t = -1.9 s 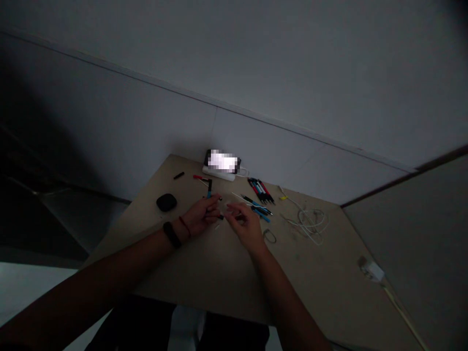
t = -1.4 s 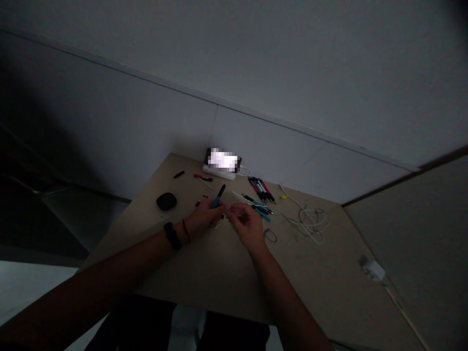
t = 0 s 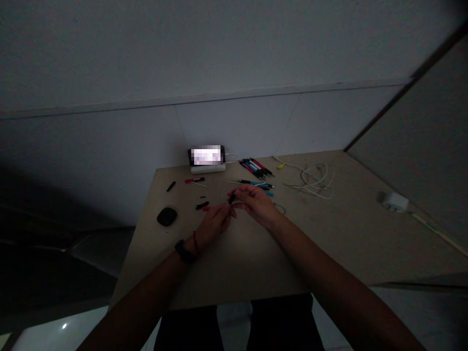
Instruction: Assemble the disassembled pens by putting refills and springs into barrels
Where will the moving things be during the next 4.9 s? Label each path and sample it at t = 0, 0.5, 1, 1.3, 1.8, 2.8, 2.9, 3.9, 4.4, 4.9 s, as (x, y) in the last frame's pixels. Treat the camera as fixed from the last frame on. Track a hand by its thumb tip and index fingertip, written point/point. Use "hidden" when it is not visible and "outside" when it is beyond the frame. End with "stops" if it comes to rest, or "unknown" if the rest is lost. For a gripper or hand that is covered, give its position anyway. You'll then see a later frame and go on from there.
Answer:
blue pen with black grip: (230, 201) (231, 204) (227, 207) (231, 204) (229, 207) (220, 204) stops
blue pen with black grip: (255, 183) (255, 183) (255, 183) (255, 183) (255, 183) (255, 183) (255, 183) (253, 182) (258, 175) (268, 190)
left hand: (230, 203)/(234, 218) (234, 206)/(234, 214) (225, 197)/(228, 217) (235, 206)/(231, 214) (236, 211)/(224, 215) (222, 205)/(223, 204) (218, 204)/(218, 204) (222, 204)/(222, 201) stops
right hand: (235, 192)/(232, 194) (236, 191)/(239, 196) (235, 191)/(238, 196) (234, 192)/(239, 197) (232, 194)/(240, 207) (231, 192)/(241, 208) (230, 193)/(239, 214) (260, 192)/(257, 187) (268, 167)/(268, 171) (272, 163)/(273, 171)

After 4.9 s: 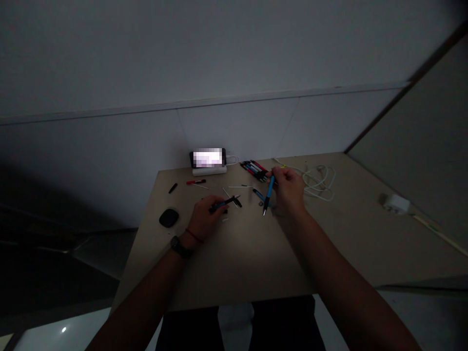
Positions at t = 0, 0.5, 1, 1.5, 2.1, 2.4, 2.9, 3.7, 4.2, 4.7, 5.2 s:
blue pen with black grip: (223, 203) (224, 203) (225, 204) (226, 208) (227, 208) (228, 209) (247, 243) (248, 234) (230, 213) (230, 215) (253, 241)
blue pen with black grip: (269, 192) (263, 202) (250, 179) (256, 175) (254, 176) (246, 179) stops
left hand: (226, 207)/(225, 204) (228, 207)/(227, 206) (230, 208)/(228, 207) (232, 209)/(230, 211) (233, 210)/(231, 212) (234, 212)/(233, 213) (251, 245)/(253, 246) (247, 237)/(257, 224) (234, 208)/(235, 205) (232, 207)/(233, 204) (254, 245)/(260, 243)
right hand: (273, 165)/(273, 173) (256, 174)/(258, 181) (267, 171)/(267, 174) (269, 172)/(271, 173) (264, 179)/(268, 179) (260, 184)/(262, 184) (256, 192)/(259, 191) (255, 191)/(254, 192) (258, 189)/(256, 190) (253, 183)/(252, 182) (263, 176)/(266, 176)

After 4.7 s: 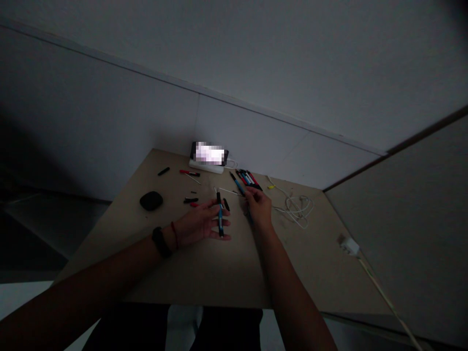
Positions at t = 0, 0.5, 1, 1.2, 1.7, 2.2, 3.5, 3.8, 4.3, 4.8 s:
blue pen with black grip: (220, 214) (232, 246) (227, 242) (221, 239) stops
red pen barrel: (195, 205) (195, 205) (195, 205) (209, 208) (217, 201) (217, 205) (223, 199) (220, 200) (207, 190) (205, 189)
left hand: (224, 208)/(224, 206) (231, 249)/(237, 249) (228, 240)/(231, 237) (208, 207)/(214, 204) (217, 202)/(222, 203) (217, 203)/(223, 195) (223, 209)/(217, 204) (226, 214)/(225, 208) (212, 196)/(210, 194) (212, 196)/(210, 195)
right hand: (245, 191)/(244, 190) (258, 187)/(260, 189) (259, 192)/(264, 189) (258, 191)/(261, 188) (254, 190)/(256, 187) (250, 188)/(251, 188) (233, 195)/(231, 191) (224, 202)/(227, 196) (221, 207)/(219, 207) (216, 205)/(218, 199)

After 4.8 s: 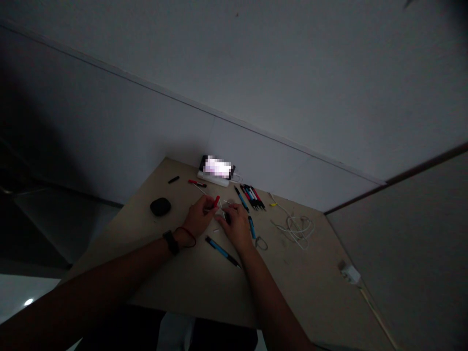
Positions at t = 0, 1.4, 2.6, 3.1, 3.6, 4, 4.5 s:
red pen barrel: (215, 203) (219, 208) (217, 200) (217, 203) (223, 210) (225, 214) (225, 216)
thin white pen refill: (222, 210) (245, 206) (220, 192) (221, 192) (246, 202) (268, 212) (275, 216)
left hand: (217, 209)/(215, 207) (221, 212)/(219, 210) (220, 208)/(215, 204) (221, 211)/(219, 204) (223, 217)/(225, 214) (224, 221)/(225, 219) (224, 222)/(225, 219)
right hand: (219, 217)/(221, 211) (240, 208)/(241, 202) (225, 218)/(225, 213) (227, 219)/(224, 220) (237, 208)/(236, 206) (253, 205)/(252, 200) (252, 204)/(250, 199)

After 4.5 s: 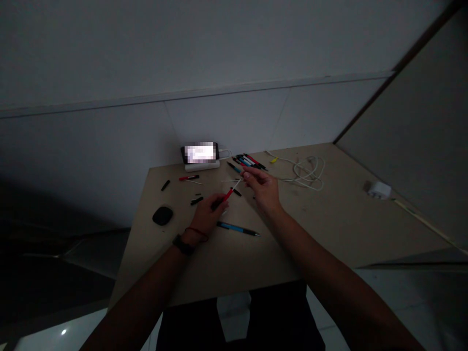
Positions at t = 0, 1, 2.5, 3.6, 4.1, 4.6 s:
red pen barrel: (225, 197) (217, 192) (223, 197) (222, 196) (223, 196) (226, 198)
thin white pen refill: (237, 183) (223, 175) (234, 182) hidden hidden hidden
black pen grip section: (237, 192) (235, 191) (247, 170) (233, 182) (236, 183) (240, 184)
right hand: (243, 173)/(241, 169) (232, 186)/(232, 181) (247, 172)/(245, 169) (232, 185)/(232, 183) (232, 187)/(233, 186) (231, 188)/(235, 188)

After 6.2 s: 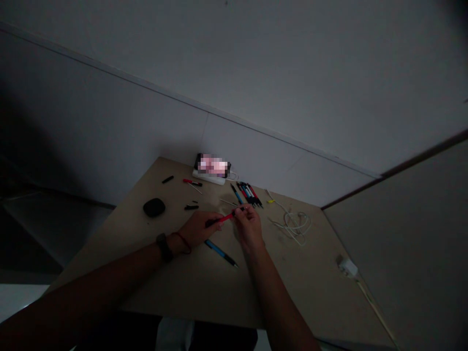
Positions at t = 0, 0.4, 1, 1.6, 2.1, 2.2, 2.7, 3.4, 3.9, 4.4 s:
right hand: (235, 210)/(239, 210) (238, 210)/(234, 204) (235, 212)/(231, 206) (234, 212)/(232, 204) (234, 210)/(232, 205) (237, 210)/(234, 202) (235, 210)/(234, 204) stops

